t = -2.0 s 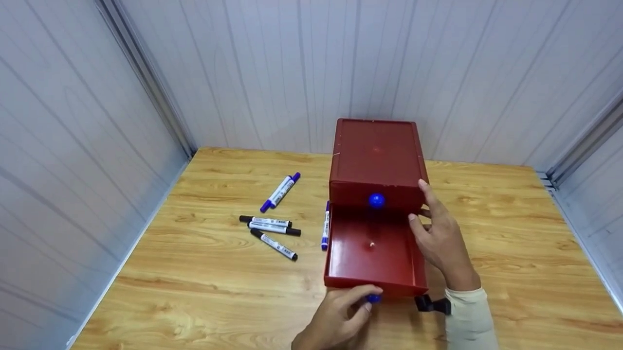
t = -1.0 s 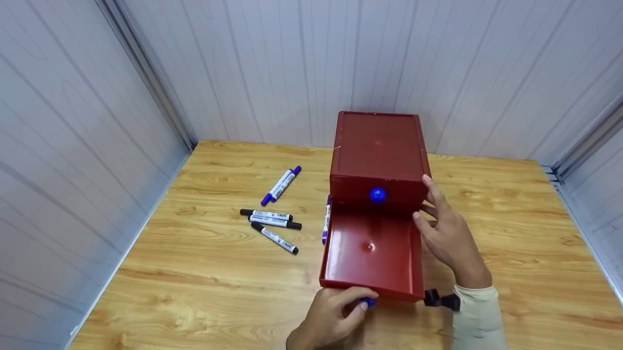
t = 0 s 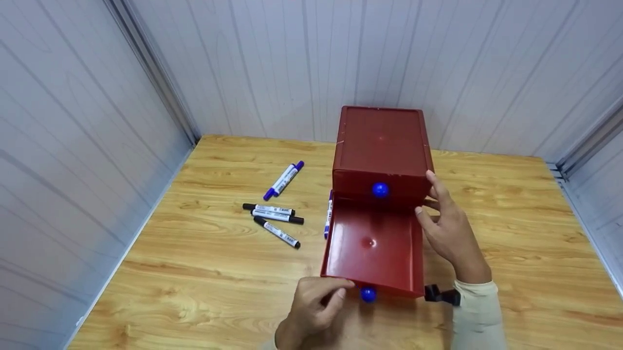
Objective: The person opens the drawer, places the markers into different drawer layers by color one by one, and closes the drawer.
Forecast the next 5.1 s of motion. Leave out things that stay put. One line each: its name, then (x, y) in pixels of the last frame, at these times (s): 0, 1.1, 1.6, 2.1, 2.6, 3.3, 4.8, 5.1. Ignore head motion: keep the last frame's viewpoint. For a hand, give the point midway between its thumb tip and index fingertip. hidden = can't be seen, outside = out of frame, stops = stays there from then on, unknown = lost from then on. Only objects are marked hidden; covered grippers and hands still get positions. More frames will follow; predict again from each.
left hand: (346, 287) (289, 242) (278, 234) (281, 237) (280, 239) (279, 245) (279, 237) (272, 233)

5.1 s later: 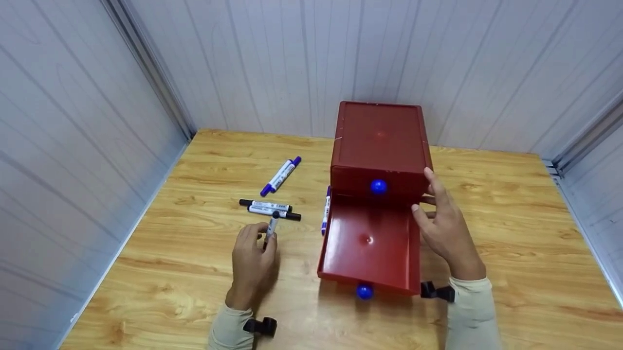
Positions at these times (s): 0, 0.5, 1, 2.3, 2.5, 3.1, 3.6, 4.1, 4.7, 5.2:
white marker with black cap: (271, 230) (270, 233) (270, 228) (308, 220) (315, 221) (340, 228) (349, 238) (357, 245) (358, 252) (361, 257)
left hand: (269, 230) (268, 232) (268, 227) (308, 220) (315, 221) (339, 229) (348, 238) (351, 246) (347, 254) (353, 258)

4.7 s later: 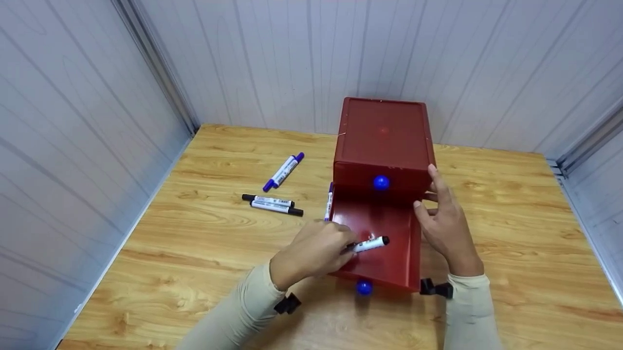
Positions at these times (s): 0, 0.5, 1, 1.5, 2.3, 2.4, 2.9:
white marker with black cap: (359, 248) (363, 252) (364, 259) (361, 274) stops
left hand: (349, 250) (355, 253) (356, 258) (361, 254) (339, 224) (334, 220) (313, 208)

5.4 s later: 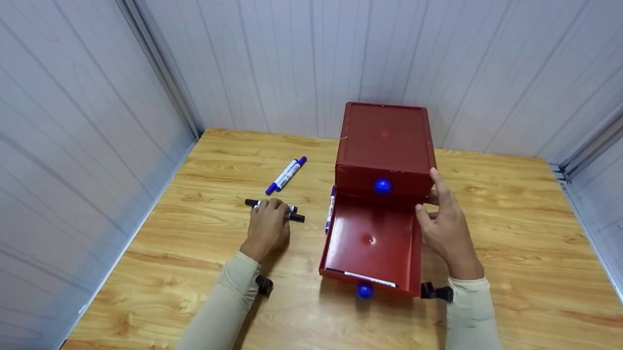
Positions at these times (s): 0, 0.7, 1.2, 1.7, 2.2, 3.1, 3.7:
white marker with black cap: (278, 214) (278, 224) (279, 222) (281, 221) (286, 223) (297, 223) (298, 215)
left hand: (284, 213) (284, 218) (283, 217) (286, 214) (290, 215) (298, 202) (288, 192)

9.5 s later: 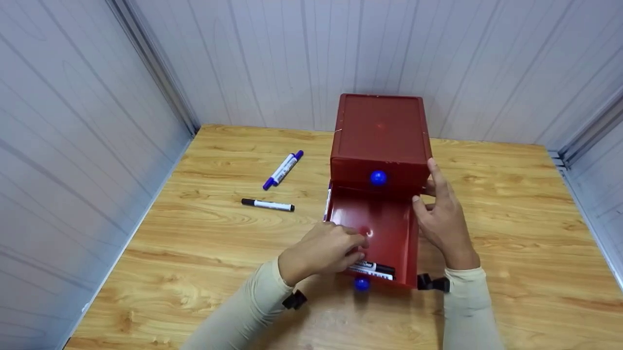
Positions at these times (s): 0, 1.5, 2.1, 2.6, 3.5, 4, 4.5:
white marker with black cap: (360, 270) (369, 258) (362, 259) (356, 270) stops
white marker with black cap: (363, 265) (369, 248) (368, 251) (368, 257) stops
left hand: (361, 252) (356, 259) (346, 247) (330, 229) (278, 212) (277, 210) (277, 217)

